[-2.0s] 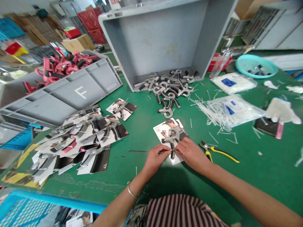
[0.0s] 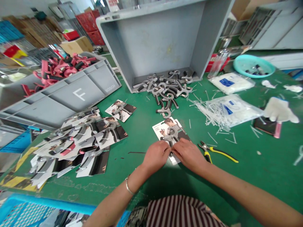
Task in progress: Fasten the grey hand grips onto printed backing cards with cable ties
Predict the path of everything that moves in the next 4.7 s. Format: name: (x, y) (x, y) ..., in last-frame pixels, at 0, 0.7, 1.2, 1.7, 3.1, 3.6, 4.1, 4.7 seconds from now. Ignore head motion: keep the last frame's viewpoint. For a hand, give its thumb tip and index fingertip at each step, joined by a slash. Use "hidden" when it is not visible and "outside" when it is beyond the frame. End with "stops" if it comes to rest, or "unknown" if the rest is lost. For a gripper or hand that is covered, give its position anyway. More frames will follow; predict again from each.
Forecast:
printed card with grey hand grip attached: (170, 138) (174, 141) (169, 141) (170, 145) (152, 113) (154, 118) (133, 117) (105, 116)
yellow and black cutting pliers: (212, 151) (212, 151) (224, 162) (197, 158) (179, 145) (170, 144) (167, 167) (217, 151)
left hand: (170, 149)/(169, 154) (163, 150)/(162, 147) (166, 145)/(166, 146) (166, 150)/(165, 145) (152, 120)/(151, 120) (154, 130)/(152, 127) unknown
right hand: (173, 150)/(176, 153) (187, 152)/(187, 146) (223, 154)/(208, 154) (198, 160)/(185, 146) (175, 150)/(171, 140) (167, 148)/(166, 139) (165, 168)/(163, 169) (210, 131)/(209, 128)

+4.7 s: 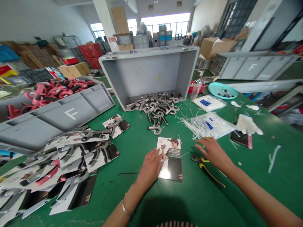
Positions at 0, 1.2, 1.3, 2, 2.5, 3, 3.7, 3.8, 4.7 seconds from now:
printed backing card: (169, 159) (165, 160) (165, 160) (166, 163) (164, 169) (163, 161) (166, 172) (166, 173) (164, 170)
white cable tie: hidden (185, 201) (184, 202) (179, 154) (179, 157) (172, 154) (172, 160) (171, 160) (168, 161)
left hand: (163, 165)/(166, 157) (169, 180)/(169, 176) (168, 176)/(167, 175) (163, 160)/(159, 152) (161, 162)/(159, 155) (155, 152)/(158, 153) (158, 177)/(165, 174) (160, 182)/(168, 178) (160, 174)/(160, 176)
right hand: (196, 146)/(194, 143) (173, 186)/(171, 186) (172, 188)/(170, 189) (175, 157)/(175, 159) (173, 158)/(171, 157) (166, 157)/(164, 158) (170, 162)/(168, 162) stops

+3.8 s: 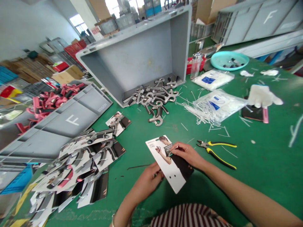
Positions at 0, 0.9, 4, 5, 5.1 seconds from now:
printed backing card: (169, 163) (168, 160) (158, 152) (172, 159) (172, 159)
white cable tie: (174, 149) (171, 150) (179, 153) (183, 161) (183, 160)
left hand: (165, 172)/(173, 168) (165, 164)/(166, 166) (146, 155)/(148, 151) (157, 152)/(158, 149) (157, 152)/(158, 149)
right hand: (173, 151)/(172, 152) (171, 151)/(170, 152) (178, 142)/(179, 147) (176, 145)/(179, 149) (176, 145)/(179, 149)

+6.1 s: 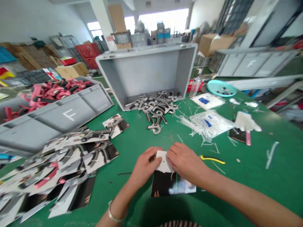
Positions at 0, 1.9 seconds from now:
printed backing card: (173, 175) (180, 179)
left hand: (160, 158)/(164, 153) (161, 187)/(161, 181)
right hand: (169, 158)/(171, 160) (171, 155)/(168, 154)

